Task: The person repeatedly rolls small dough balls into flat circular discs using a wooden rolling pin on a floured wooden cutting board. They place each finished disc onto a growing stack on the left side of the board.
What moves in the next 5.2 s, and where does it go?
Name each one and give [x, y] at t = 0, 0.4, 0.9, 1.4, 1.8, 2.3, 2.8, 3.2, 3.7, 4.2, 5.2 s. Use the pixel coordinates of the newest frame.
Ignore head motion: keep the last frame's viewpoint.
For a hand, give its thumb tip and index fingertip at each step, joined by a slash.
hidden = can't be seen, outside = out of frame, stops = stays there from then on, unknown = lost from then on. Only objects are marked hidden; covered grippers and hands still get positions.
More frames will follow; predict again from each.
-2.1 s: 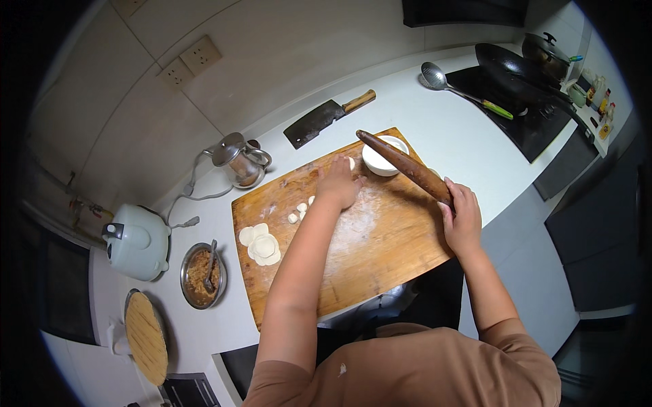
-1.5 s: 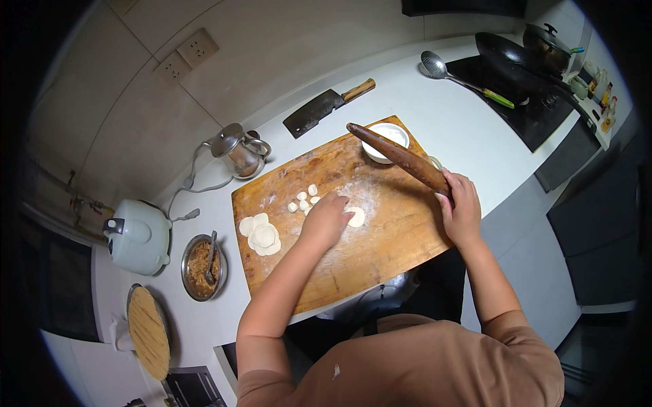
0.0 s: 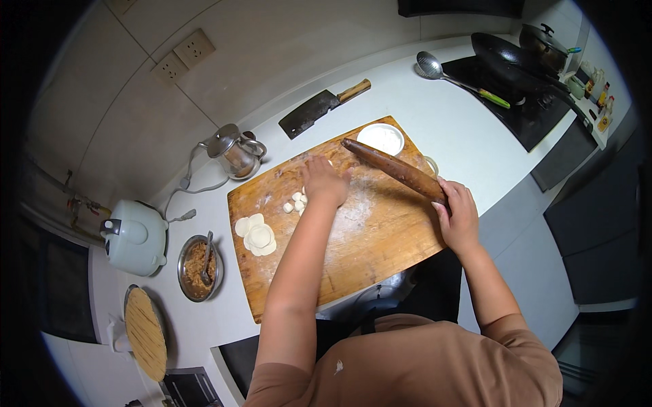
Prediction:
wooden rolling pin: [399, 171] [378, 194] [340, 252] [325, 242] [334, 252] [340, 253] [340, 280] [324, 252] [333, 280] [332, 266] [369, 195]
flattened dough disc: [328, 164] [346, 231] [328, 247] [328, 247] [328, 247] [327, 243] [317, 267] [317, 267] [318, 282] [320, 273] [267, 233]
left hand: [350, 171]/[324, 155] [357, 259]/[343, 221] [312, 295]/[282, 266] [305, 268]/[281, 238] [316, 287]/[297, 252] [312, 260]/[317, 239] [304, 290]/[305, 262] [293, 253]/[284, 226] [310, 277]/[308, 256] [318, 267]/[315, 269] [309, 243]/[304, 222]
right hand: [437, 203]/[440, 177] [422, 216]/[419, 190] [369, 258]/[354, 239] [332, 238]/[320, 210] [352, 254]/[341, 220] [360, 260]/[349, 237] [364, 285]/[347, 270] [335, 244]/[330, 216] [352, 287]/[336, 265] [348, 266]/[330, 255] [400, 212]/[396, 186]

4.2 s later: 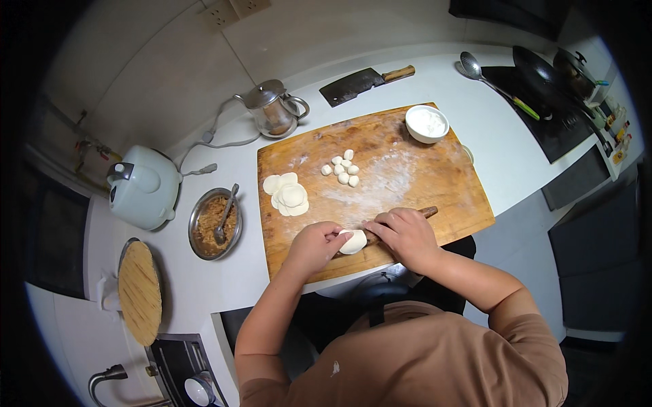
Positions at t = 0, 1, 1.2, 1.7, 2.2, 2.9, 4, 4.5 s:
wooden rolling pin: [367, 235] [410, 170] [409, 168] [416, 161] [411, 168] [363, 233] [359, 235] [363, 245]
flattened dough disc: [352, 241] [302, 192] stops
small dough piece: [326, 170] [326, 170] [326, 170] [326, 170] [326, 170] [326, 170] [326, 170] [353, 214]
left hand: [348, 236]/[343, 239] [338, 211]/[335, 190] [355, 239]/[354, 208] [388, 222]/[398, 191] [367, 196]/[365, 166] [318, 254]/[313, 222] [330, 235]/[323, 215] [355, 221]/[348, 215]
right hand: [383, 237]/[367, 222] [436, 192]/[438, 165] [434, 192]/[437, 164] [441, 188]/[445, 160] [439, 197]/[443, 167] [385, 239]/[375, 216] [375, 244]/[368, 213] [388, 246]/[372, 232]

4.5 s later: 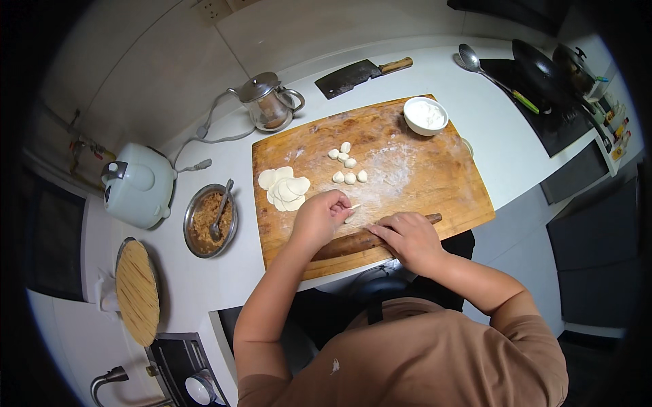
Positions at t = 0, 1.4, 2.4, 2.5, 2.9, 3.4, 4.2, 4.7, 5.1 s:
wooden rolling pin: [362, 240] [358, 222] [367, 250] [366, 250] [354, 229] [356, 237] [372, 231] [366, 233] [367, 229]
small dough piece: [351, 209] [358, 233] [350, 228] [349, 228] [346, 224] [349, 230] [359, 237] [350, 238] [353, 234]
left hand: [353, 216]/[346, 210] [323, 239]/[315, 210] [343, 228]/[348, 220] [336, 239]/[343, 231] [323, 263]/[315, 228] [338, 284]/[323, 245] [351, 233]/[350, 238] [332, 225]/[327, 211] [343, 225]/[344, 224]
right hand: [387, 241]/[371, 226] [369, 232]/[369, 192] [393, 252]/[378, 237] [394, 252]/[379, 236] [370, 232]/[360, 210] [379, 248]/[367, 214] [389, 234]/[376, 224] [387, 233]/[373, 223] [385, 230]/[373, 220]

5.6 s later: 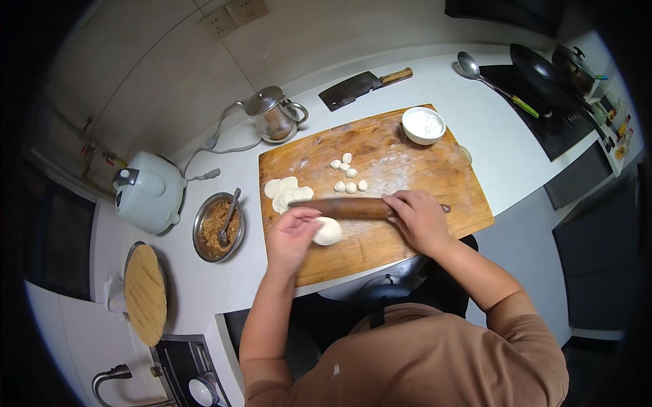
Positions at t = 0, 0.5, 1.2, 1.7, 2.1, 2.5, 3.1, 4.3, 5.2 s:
wooden rolling pin: [367, 209] [371, 181] [293, 213] [300, 213] [302, 213] [309, 211] [299, 221] [367, 168] [390, 160]
small dough piece: [326, 231] [292, 205] stops
left hand: [316, 222]/[314, 212] [342, 214]/[338, 193] [271, 204]/[295, 193] [277, 204]/[301, 194] [283, 205]/[304, 195] [295, 203]/[309, 194] [286, 217]/[298, 206] [326, 207]/[317, 190] [356, 225]/[355, 198]
right hand: [393, 217]/[386, 197] [397, 206]/[399, 182] [428, 133]/[422, 127] [352, 146]/[349, 142] [368, 142]/[365, 139] [417, 115]/[417, 113] [322, 206]/[319, 178] [382, 211]/[384, 178] [390, 187]/[388, 169]

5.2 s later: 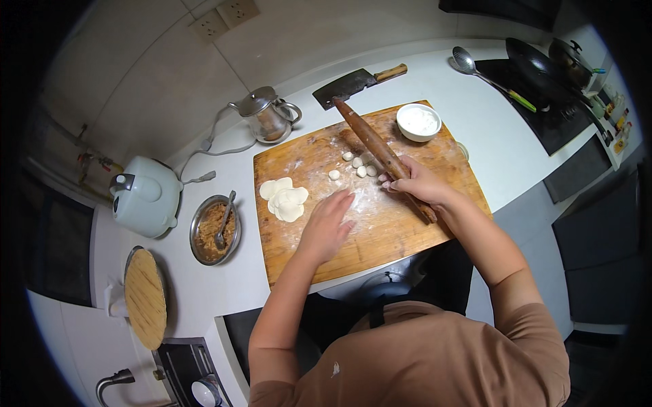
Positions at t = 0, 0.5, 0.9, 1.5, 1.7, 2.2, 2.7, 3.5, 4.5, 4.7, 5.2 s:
wooden rolling pin: [385, 158] [391, 160] [364, 201] [340, 212] [343, 219] [351, 223] [364, 237] [352, 215] [360, 241] [364, 250] [342, 216]
small dough piece: [335, 187] [335, 187] [335, 187] [335, 187] [335, 187] [341, 211] [349, 212] [355, 223] [349, 221] [345, 224] [343, 225]
left hand: [353, 225]/[351, 197] [372, 226]/[383, 195] [294, 224]/[284, 199] [317, 234]/[297, 199] [319, 244]/[301, 208] [330, 218]/[325, 206] [341, 219]/[344, 208] [327, 233]/[308, 199] [348, 218]/[343, 209] [336, 226]/[325, 227] [317, 234]/[300, 203]
right hand: [386, 186]/[383, 167] [402, 191]/[398, 171] [398, 210]/[387, 187] [353, 212]/[345, 175] [357, 221]/[348, 186] [372, 225]/[356, 207] [393, 229]/[378, 220] [363, 210]/[356, 179] [390, 240]/[375, 227] [391, 248]/[375, 235] [353, 212]/[345, 186]

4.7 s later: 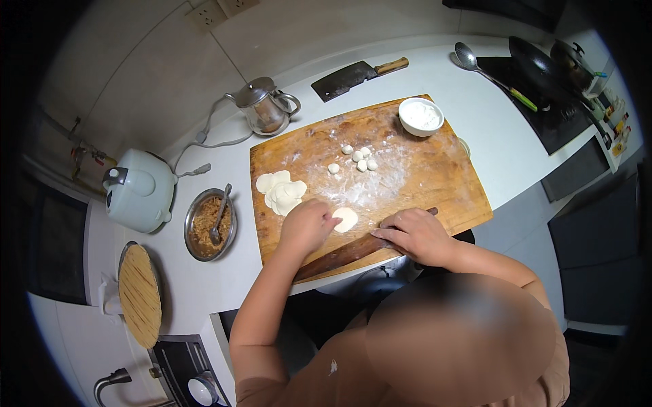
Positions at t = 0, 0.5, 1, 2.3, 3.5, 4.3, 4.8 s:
wooden rolling pin: [364, 246] [341, 211] [352, 232] [379, 230] [357, 212] [366, 236] [369, 244]
small dough piece: [344, 219] [343, 220] [347, 228] [287, 193] stops
small dough piece: [333, 168] [333, 168] [333, 168] [345, 182] hidden [354, 213] [350, 233]
left hand: [335, 221]/[323, 222] [316, 229]/[298, 197] [332, 255]/[320, 221] [343, 191]/[342, 180] [322, 245]/[308, 208] [352, 211]/[348, 200] [323, 264]/[323, 239]
right hand: [391, 244]/[376, 231] [353, 207]/[345, 180] [375, 245]/[362, 209] [407, 228]/[394, 213] [374, 211]/[366, 186] [391, 235]/[376, 222] [395, 244]/[381, 226]

